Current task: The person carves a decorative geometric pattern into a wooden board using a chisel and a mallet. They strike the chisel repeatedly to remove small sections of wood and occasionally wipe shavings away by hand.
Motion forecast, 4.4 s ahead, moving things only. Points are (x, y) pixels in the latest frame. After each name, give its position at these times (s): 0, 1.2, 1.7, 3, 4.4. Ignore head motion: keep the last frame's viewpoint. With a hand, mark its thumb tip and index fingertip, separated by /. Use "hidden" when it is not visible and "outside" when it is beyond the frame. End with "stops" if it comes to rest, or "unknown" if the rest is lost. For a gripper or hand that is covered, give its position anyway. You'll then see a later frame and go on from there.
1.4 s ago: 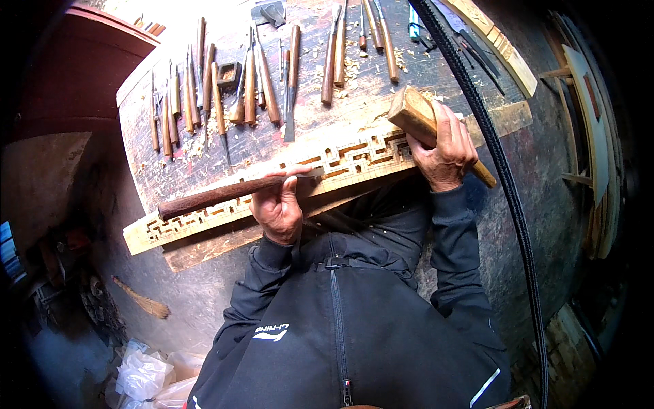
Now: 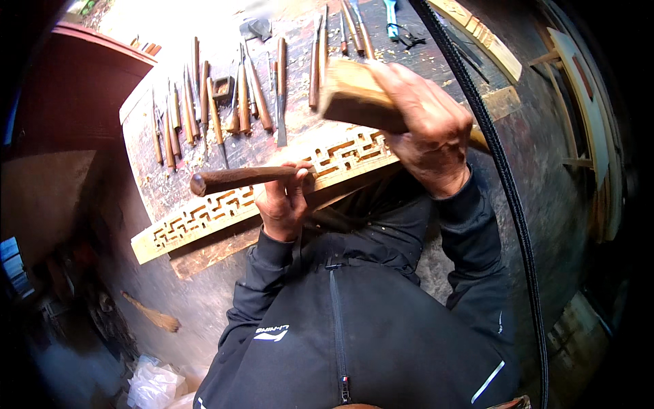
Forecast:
chisel with dark wooden handle: (255, 176) (276, 146) (290, 141) (248, 179) (256, 165)
wooden mallet: (386, 103) (351, 73) (339, 76) (361, 112) (338, 110)
left hand: (295, 171)/(289, 161) (302, 163)/(297, 150) (309, 162)/(303, 155) (290, 174)/(281, 166) (300, 171)/(297, 163)
right hand: (383, 105)/(375, 64) (321, 67)/outside (323, 58)/(304, 3) (375, 119)/(328, 59) (341, 114)/(308, 52)

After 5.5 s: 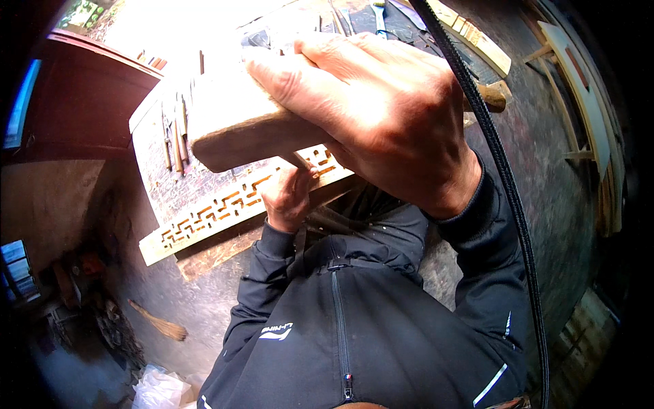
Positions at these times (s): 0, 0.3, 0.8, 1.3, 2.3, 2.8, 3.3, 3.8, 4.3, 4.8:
chisel with dark wooden handle: (297, 162) (296, 156) (302, 163) (243, 144) (258, 155) (258, 155) (274, 161) (230, 157) (222, 150) (294, 162)
wooden mallet: (312, 110) (302, 101) (309, 112) (353, 100) (354, 94) (356, 96) (341, 96) (338, 96) (338, 95) (326, 92)
left hand: (303, 170)/(304, 165) (304, 170)/(304, 165) (309, 175)/(309, 170) (296, 158)/(278, 146) (307, 164)/(299, 158) (309, 164)/(303, 159) (312, 167)/(309, 161) (305, 164)/(301, 156) (308, 165)/(303, 157) (315, 162)/(310, 156)
right hand: (306, 112)/(268, 59) (293, 82)/(252, 41) (300, 113)/(269, 64) (375, 111)/(344, 55) (367, 100)/(346, 55) (372, 97)/(350, 55) (358, 94)/(334, 51) (368, 97)/(329, 39) (372, 94)/(334, 42) (344, 98)/(308, 38)

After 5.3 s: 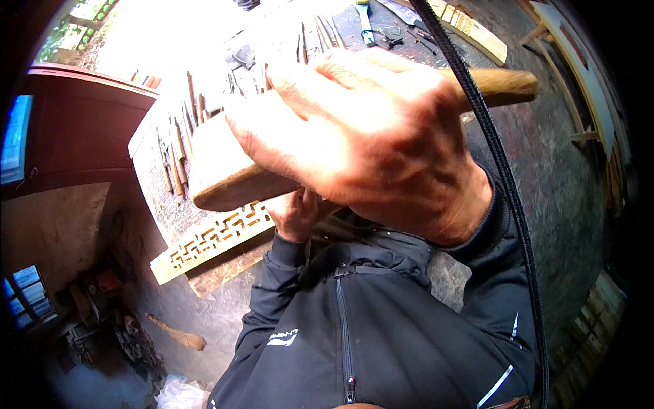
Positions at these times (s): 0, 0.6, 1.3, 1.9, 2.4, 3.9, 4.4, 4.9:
chisel with dark wooden handle: (246, 192) (203, 207) (204, 217) (198, 227) (201, 211) (195, 204) (170, 183) (198, 115)
wooden mallet: (312, 138) (397, 124) (398, 136) (400, 139) (394, 145) stops
wooden board with carved lattice pattern: (261, 217) (261, 217) (266, 207) (277, 208) (286, 195) stops
left hand: (331, 185)/(313, 173) (240, 196)/(234, 195) (226, 206)/(224, 202) (225, 205)/(222, 202) (231, 196)/(228, 197) (230, 193)/(228, 192) (201, 153)/(197, 153) (216, 115)/(211, 112)
right hand: (296, 131)/(261, 87) (393, 130)/(384, 92) (394, 140)/(393, 105) (393, 138)/(394, 108) (365, 157)/(382, 121) (368, 158)/(378, 126) (372, 156)/(386, 121) (378, 152)/(387, 117)

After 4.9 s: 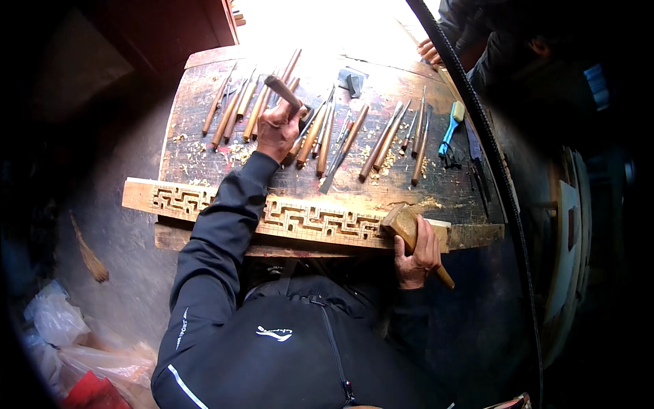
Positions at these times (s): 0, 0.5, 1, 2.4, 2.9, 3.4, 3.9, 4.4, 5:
chisel with dark wooden handle: (287, 96) (179, 198) (188, 207) (288, 192) (296, 187) (360, 211) (363, 215) (283, 190) (287, 191)
wooden mallet: (411, 235) (413, 235) (418, 234) (433, 251) (425, 242) (508, 206) (434, 218) (441, 237) (442, 234)
left hand: (301, 109)/(299, 103) (217, 177)/(216, 170) (225, 191)/(226, 187) (327, 214)/(323, 204) (328, 214)/(324, 208) (346, 219)/(345, 209) (342, 217)/(338, 209) (317, 212)/(321, 207) (319, 227)/(324, 217)
right hand: (397, 233)/(420, 215) (402, 239)/(428, 221) (408, 232)/(434, 218) (432, 253)/(429, 229) (396, 257)/(418, 233) (437, 212)/(489, 183) (444, 219)/(465, 187) (428, 239)/(465, 210) (445, 245)/(466, 210)

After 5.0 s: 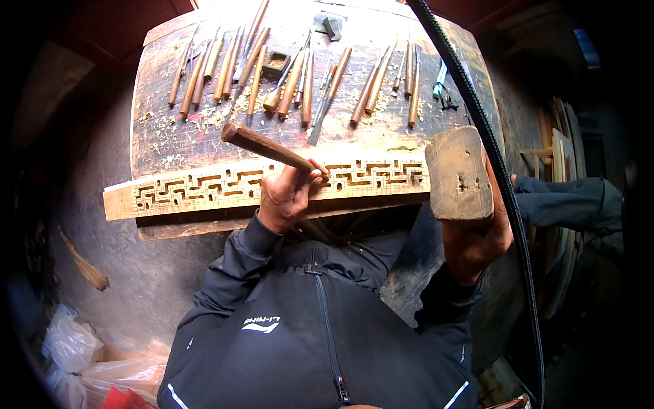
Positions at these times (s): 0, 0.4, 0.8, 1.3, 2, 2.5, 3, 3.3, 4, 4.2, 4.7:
chisel with dark wooden handle: (272, 149) (307, 164) (333, 172) (343, 159) (234, 150) (231, 150) (249, 168) (258, 172) (265, 192) stops
wooden mallet: (461, 180) (467, 166) (466, 184) (430, 149) (439, 179) (423, 184) (422, 189) stops
left hand: (313, 185)/(318, 172) (317, 187)/(325, 174) (328, 175)/(332, 164) (334, 172)/(331, 168) (283, 159)/(282, 158) (293, 166)/(287, 160) (309, 180)/(303, 171) (315, 185)/(310, 174) (322, 191)/(319, 181) stops
right hand: (465, 192)/(484, 152) (483, 180)/(503, 128) (437, 202)/(491, 128) (432, 151)/(461, 105) (414, 194)/(445, 166) (404, 198)/(430, 173) stops

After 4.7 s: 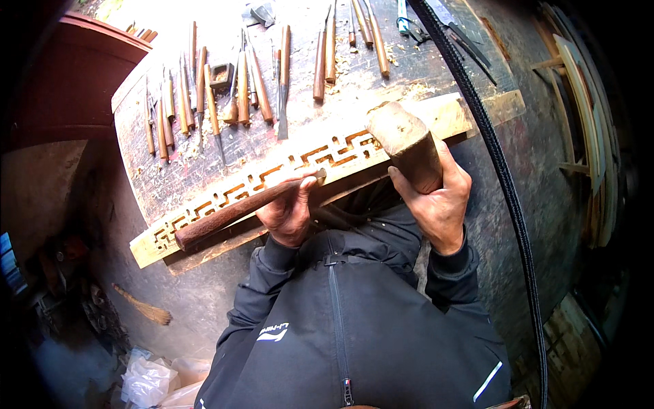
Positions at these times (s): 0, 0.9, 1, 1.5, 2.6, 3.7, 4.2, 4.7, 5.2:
chisel with dark wooden handle: (251, 204) (249, 204) (249, 204) (249, 203) (270, 155) (249, 148) (293, 136) (315, 134) (323, 142)
wooden mallet: (408, 147) (407, 148) (407, 148) (403, 147) (334, 97) (401, 89) (467, 10) (530, 4) (420, 95)
left hand: (308, 182)/(302, 176) (308, 181)/(303, 176) (307, 181)/(302, 175) (309, 180)/(303, 172) (308, 169)/(308, 159) (294, 163)/(293, 154) (317, 161)/(312, 160) (325, 160)/(319, 159) (326, 162)/(319, 158)
right hand: (391, 169)/(414, 129) (391, 169)/(413, 126) (391, 169)/(413, 127) (390, 167)/(411, 125) (344, 91)/(339, 47) (363, 88)/outside unknown

